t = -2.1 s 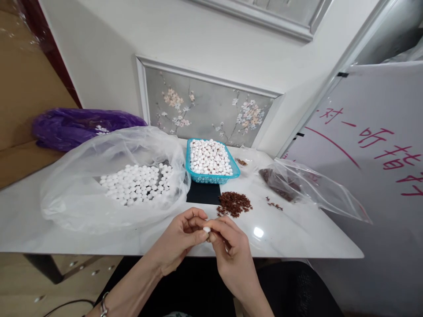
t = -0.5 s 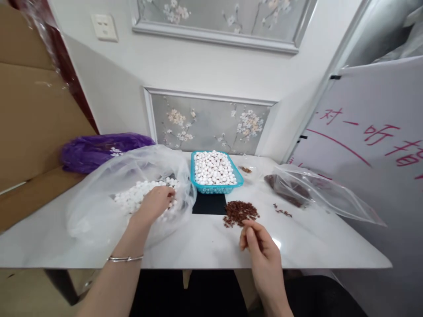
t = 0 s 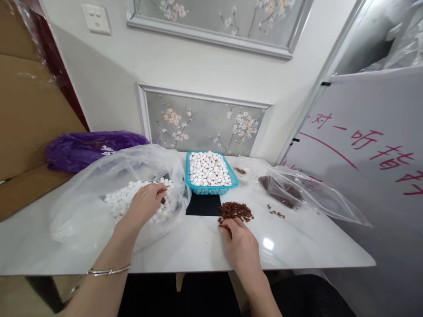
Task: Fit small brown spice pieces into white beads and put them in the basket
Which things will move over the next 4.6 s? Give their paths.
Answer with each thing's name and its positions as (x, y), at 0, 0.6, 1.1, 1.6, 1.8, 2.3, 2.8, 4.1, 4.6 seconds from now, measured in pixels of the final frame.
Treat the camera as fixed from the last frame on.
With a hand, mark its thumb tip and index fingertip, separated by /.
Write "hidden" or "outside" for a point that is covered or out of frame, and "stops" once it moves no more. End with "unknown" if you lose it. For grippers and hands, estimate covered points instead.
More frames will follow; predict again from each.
white bead: hidden (199, 224) (202, 232) (205, 233) (206, 233) (206, 236) (207, 237) (211, 241) (212, 239)
small brown spice piece: hidden hidden (230, 230) (217, 238) (211, 238) (211, 239) (211, 239) hidden hidden
left hand: (164, 194)/(168, 195) (198, 225)/(199, 219) (201, 232)/(207, 227) (204, 230)/(207, 233) (205, 231)/(207, 232) (205, 234)/(208, 233) (205, 236)/(208, 234) (212, 241)/(212, 228) (211, 238)/(211, 232)
right hand: (226, 227)/(222, 229) (236, 228)/(230, 224) (235, 229)/(229, 226) (223, 239)/(221, 242) (219, 239)/(216, 245) (219, 241)/(216, 246) (219, 240)/(215, 247) (215, 242)/(206, 238) (215, 239)/(210, 242)

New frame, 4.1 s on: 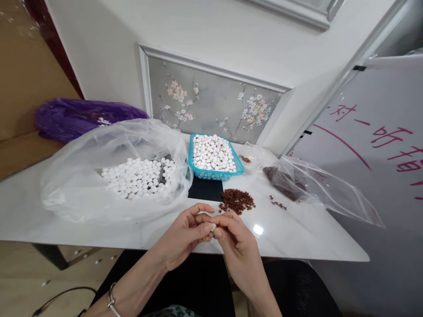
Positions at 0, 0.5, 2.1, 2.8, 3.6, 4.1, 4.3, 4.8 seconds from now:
white bead: (213, 226) (213, 224) (214, 218) hidden hidden hidden hidden hidden
white bead: hidden hidden hidden hidden (167, 183) (180, 201) (185, 204) (212, 212)
left hand: (214, 226)/(214, 213) (212, 223)/(212, 217) (214, 219)/(217, 215) (167, 169)/(174, 169) (165, 186)/(169, 179) (178, 201)/(184, 191) (184, 203)/(189, 199) (210, 212)/(211, 211)
right hand: (217, 228)/(208, 223) (217, 224)/(211, 227) (227, 212)/(222, 213) (229, 214)/(226, 215) (232, 214)/(226, 214) (234, 215)/(230, 210) (232, 213)/(228, 213) (233, 220)/(233, 222)

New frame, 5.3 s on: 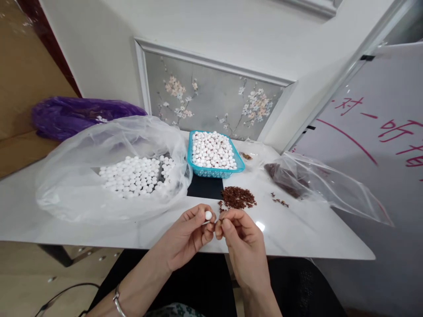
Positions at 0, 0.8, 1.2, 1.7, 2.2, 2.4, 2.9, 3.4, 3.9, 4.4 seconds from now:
white bead: (208, 215) (210, 218) (210, 218) (211, 219) (212, 221) (214, 223) (216, 224) (216, 224) (215, 222) (214, 221)
left hand: (208, 211)/(211, 219) (210, 216)/(210, 216) (209, 217)/(210, 216) (211, 220)/(209, 218) (213, 220)/(214, 211) (215, 221)/(216, 209) (217, 222)/(216, 213) (217, 222)/(217, 215) (222, 224)/(220, 216) (214, 217)/(216, 217)
right hand: (225, 220)/(222, 223) (220, 226)/(219, 230) (218, 225)/(218, 233) (217, 224)/(217, 232) (219, 227)/(210, 213) (219, 226)/(209, 218) (220, 226)/(210, 217) (220, 225)/(212, 228) (222, 223)/(215, 226) (230, 221)/(222, 212)

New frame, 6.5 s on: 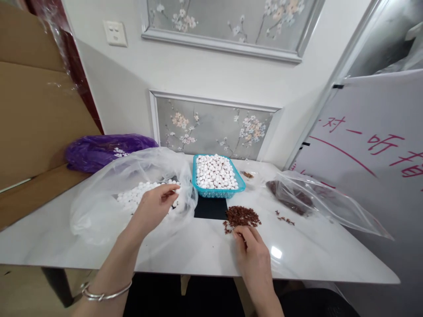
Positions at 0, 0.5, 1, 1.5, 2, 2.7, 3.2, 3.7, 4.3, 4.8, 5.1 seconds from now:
white bead: (177, 191) (215, 235) (214, 235) (217, 236) (218, 241) (220, 237) (222, 239) (223, 240) (224, 245) stops
small brown spice piece: hidden hidden hidden (241, 233) (230, 246) (224, 241) (224, 242) (224, 244) hidden hidden hidden
left hand: (180, 195)/(182, 191) (214, 245)/(219, 228) (213, 229)/(219, 235) (215, 232)/(220, 233) (216, 236)/(219, 239) (221, 236)/(221, 237) (222, 239)/(221, 238) (224, 239)/(225, 231) (225, 243)/(225, 232) (227, 249)/(228, 235) (226, 245)/(226, 236)
right hand: (240, 233)/(234, 234) (243, 232)/(237, 230) (244, 233)/(239, 233) (245, 232)/(242, 234) (237, 246)/(235, 251) (230, 241)/(228, 248) (229, 242)/(228, 250) (231, 237)/(224, 234) (227, 248)/(217, 241) (229, 246)/(227, 253) (229, 248)/(222, 248)

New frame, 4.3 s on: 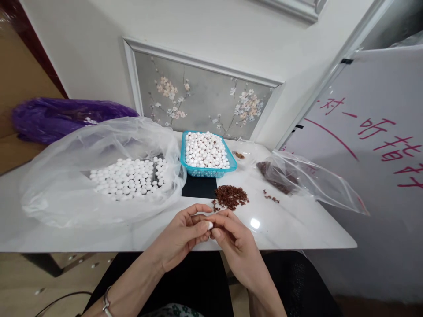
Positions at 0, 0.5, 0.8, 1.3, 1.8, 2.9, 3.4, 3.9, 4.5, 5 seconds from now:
left hand: (211, 224)/(212, 213) (213, 230)/(214, 216) (212, 226)/(212, 217) (214, 229)/(215, 219) (207, 216)/(213, 214) (202, 224)/(209, 225) (169, 201)/(184, 201) (150, 189)/(158, 192) (190, 204)/(195, 211) (197, 213)/(202, 208)
right hand: (213, 229)/(202, 222) (215, 227)/(212, 234) (215, 228)/(208, 228) (215, 228)/(210, 231) (216, 153)/(216, 149) (202, 144)/(203, 140) (221, 191)/(217, 189) (224, 211)/(217, 208) (225, 208)/(219, 211) (214, 218)/(214, 215)

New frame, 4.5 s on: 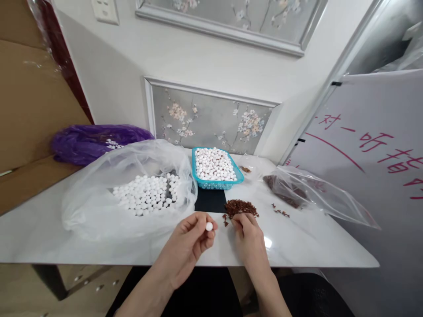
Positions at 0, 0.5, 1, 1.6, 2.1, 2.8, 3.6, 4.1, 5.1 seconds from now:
white bead: (209, 226) (213, 226) (213, 226) (213, 229) (214, 231) (216, 234) (219, 234) (222, 238) (221, 240)
small brown spice piece: hidden (226, 228) (231, 230) (221, 232) (219, 233) (219, 235) (222, 237) hidden hidden
left hand: (207, 216)/(212, 223) (211, 226)/(216, 221) (211, 226)/(215, 222) (212, 226)/(214, 229) (213, 229)/(213, 228) (216, 234)/(215, 234) (221, 234)/(221, 227) (221, 238)/(221, 228) (222, 241)/(221, 228)
right hand: (237, 221)/(231, 225) (228, 231)/(227, 228) (233, 230)/(230, 230) (225, 231)/(225, 237) (224, 233)/(223, 240) (222, 234)/(223, 241) (226, 237)/(217, 227) (225, 241)/(219, 242) (234, 228)/(227, 218)

